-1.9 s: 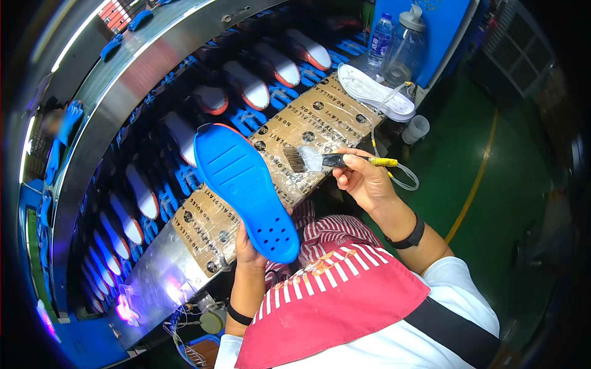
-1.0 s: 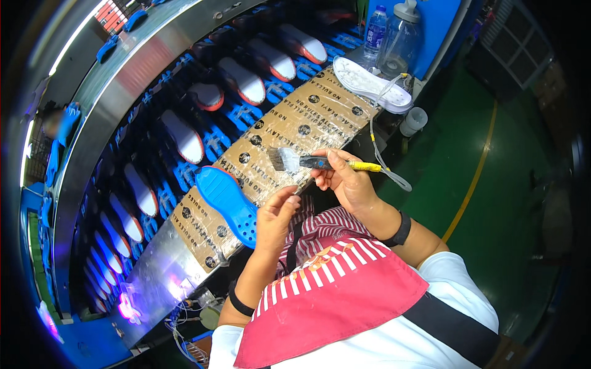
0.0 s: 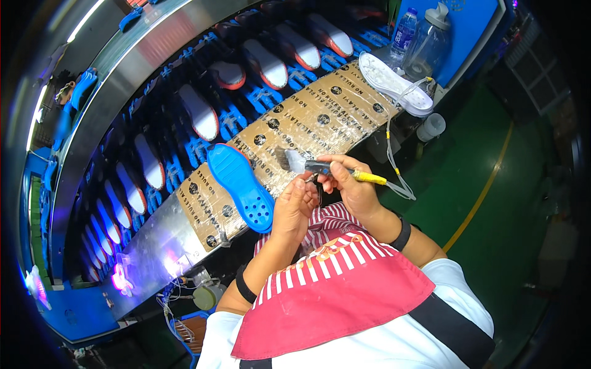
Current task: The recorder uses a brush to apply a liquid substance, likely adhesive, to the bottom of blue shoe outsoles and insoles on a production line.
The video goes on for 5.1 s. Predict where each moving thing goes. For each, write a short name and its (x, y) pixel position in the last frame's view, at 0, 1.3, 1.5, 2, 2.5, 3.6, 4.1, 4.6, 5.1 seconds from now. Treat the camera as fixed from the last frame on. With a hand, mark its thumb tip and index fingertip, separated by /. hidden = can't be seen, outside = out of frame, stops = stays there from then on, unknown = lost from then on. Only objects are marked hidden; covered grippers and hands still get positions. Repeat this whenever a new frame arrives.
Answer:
glue brush with yellow-taped handle and feed tube: (325, 168) (315, 169) (316, 170) (317, 170) (318, 171) (320, 177) (322, 186) (321, 197) (321, 196)
left hand: (297, 180)/(309, 175) (280, 170)/(294, 156) (283, 169)/(296, 156) (285, 169)/(298, 156) (287, 170)/(299, 159) (286, 169)/(302, 170) (295, 180)/(308, 181) (293, 188)/(302, 192) (294, 192)/(304, 194)
right hand: (334, 165)/(320, 160) (326, 165)/(311, 162) (328, 165)/(312, 162) (330, 165)/(313, 162) (332, 166)/(314, 165) (327, 174)/(316, 168) (328, 185)/(318, 179) (326, 196)/(317, 189) (327, 195)/(318, 189)

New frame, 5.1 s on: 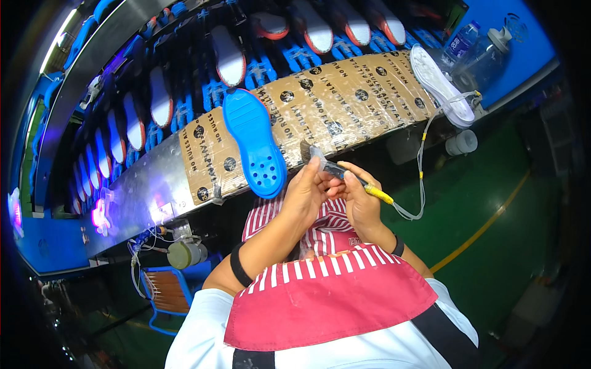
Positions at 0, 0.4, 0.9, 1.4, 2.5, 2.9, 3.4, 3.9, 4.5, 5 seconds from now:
blue shoe outsole with orange trim: (255, 143) (255, 143) (244, 153) (237, 144) (298, 161) (305, 163) (295, 156) (276, 147) (243, 146) (261, 135)
glue brush with yellow-taped handle and feed tube: (342, 173) (359, 160) (391, 148) (367, 163) (354, 161) (356, 159) (332, 201) (322, 200) (302, 228) (304, 221)
left hand: (312, 160)/(322, 166) (238, 184)/(231, 179) (225, 186)/(249, 173) (225, 194)/(264, 164) (282, 177)/(322, 172) (291, 179)/(325, 176) (283, 185)/(312, 177) (266, 173)/(310, 159) (234, 165)/(276, 142) (236, 159)/(288, 147)
right hand: (349, 174)/(340, 164) (371, 167)/(359, 149) (408, 151)/(392, 136) (376, 168)/(365, 154) (353, 162)/(351, 151) (351, 161)/(352, 150) (321, 203)/(322, 188) (313, 208)/(314, 190) (300, 235)/(293, 216) (302, 231)/(292, 216)

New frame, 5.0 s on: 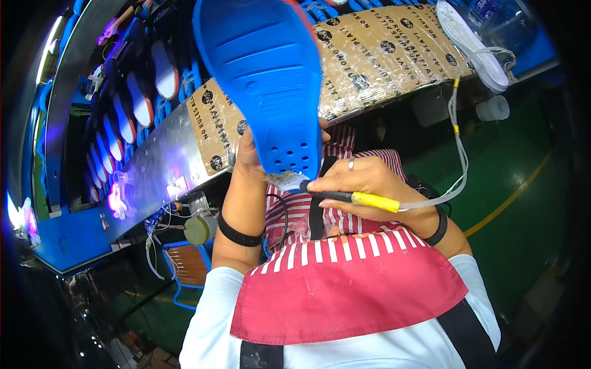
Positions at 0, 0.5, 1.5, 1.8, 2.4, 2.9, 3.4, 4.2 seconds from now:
blue shoe outsole with orange trim: (272, 92) (338, 122) (326, 154) (334, 147) (329, 150) (284, 104) (278, 139) (302, 145)
glue brush with yellow-taped handle and feed tube: (331, 193) (338, 208) (356, 198) (336, 187) (342, 190) (371, 165) (380, 145) (332, 145)
left hand: (244, 124)/(307, 105) (301, 127)/(318, 136) (314, 140)/(311, 150) (324, 135)/(322, 144) (319, 138)/(316, 147) (267, 104)/(291, 108) (234, 149)/(284, 126) (270, 157)/(304, 138)
right hand: (328, 204)/(316, 187) (337, 215)/(324, 207) (355, 208)/(342, 199) (334, 198)/(324, 185) (345, 200)/(333, 189) (367, 179)/(361, 161) (381, 156)/(374, 135) (319, 145)/(321, 128)

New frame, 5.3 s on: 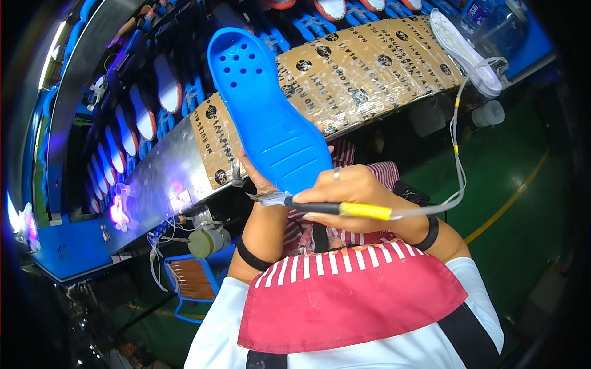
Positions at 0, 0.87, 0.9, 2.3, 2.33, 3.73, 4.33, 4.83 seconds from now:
blue shoe outsole with orange trim: (268, 118) (267, 111) (273, 112) (318, 162) (316, 163) (295, 157) (255, 113) (256, 112)
glue brush with yellow-taped handle and feed tube: (319, 206) (332, 194) (330, 198) (330, 215) (332, 218) (369, 154) (371, 174) (359, 180)
left hand: (237, 149)/(291, 113) (224, 136)/(264, 106) (225, 136)/(265, 107) (299, 133)/(309, 147) (297, 134)/(308, 148) (267, 136)/(288, 143) (225, 105)/(254, 98) (223, 117)/(247, 93)
right hand: (311, 209)/(301, 191) (329, 215)/(319, 196) (327, 217)/(317, 200) (340, 225)/(324, 214) (341, 227)/(324, 217) (354, 161)/(354, 146) (363, 177)/(354, 170) (351, 186)/(324, 155)

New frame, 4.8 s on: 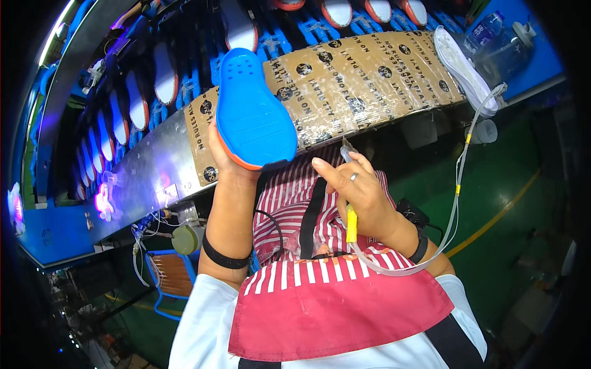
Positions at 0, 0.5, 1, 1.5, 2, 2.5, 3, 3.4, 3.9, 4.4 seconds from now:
blue shoe outsole with orange trim: (251, 113) (241, 108) (201, 101) (227, 110) (249, 124) (239, 60) hidden hidden hidden hidden
glue brush with yellow-taped handle and feed tube: (350, 189) (348, 191) (344, 192) (340, 191) (382, 167) (413, 152) (467, 169) (474, 172) (475, 163) (463, 151)
left hand: (218, 115)/(244, 93) (206, 127)/(234, 99) (173, 147)/(193, 109) (192, 138)/(216, 102) (215, 147)/(258, 125) (183, 95)/(251, 61) unknown
right hand: (341, 194)/(318, 162) (341, 194)/(318, 162) (336, 195)/(313, 165) (327, 200)/(301, 174) (369, 165)/(380, 122) (408, 145)/(425, 109) (465, 161)/(479, 135) (477, 160)/(484, 140) (489, 164)/(483, 145) (479, 153)/(465, 142)

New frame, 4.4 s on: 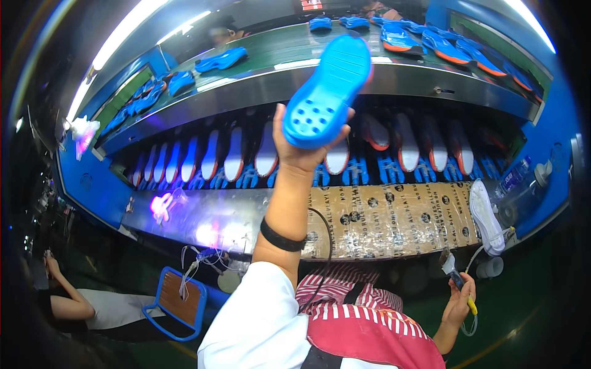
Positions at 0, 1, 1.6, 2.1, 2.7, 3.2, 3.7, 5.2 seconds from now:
glue brush with yellow-taped handle and feed tube: (459, 281) (414, 272) (383, 270) (368, 295) (363, 291) (365, 300) (361, 305) (385, 292)
blue shoe outsole with orange trim: (330, 92) (352, 245) (373, 261) (362, 249) (347, 233) (339, 219) (382, 249) (345, 228)
left hand: (282, 105)/(326, 91) (336, 254)/(366, 259) (358, 273)/(374, 273) (350, 265)/(370, 264) (333, 247)/(366, 246) (324, 237)/(362, 237) (349, 248)/(361, 251) (335, 233)/(348, 237)
right hand: (470, 283)/(463, 275) (413, 274)/(414, 265) (378, 269)/(384, 262) (365, 290)/(368, 282) (356, 293)/(361, 284) (356, 306)/(357, 294) (357, 313)/(354, 303) (378, 301)/(380, 289)

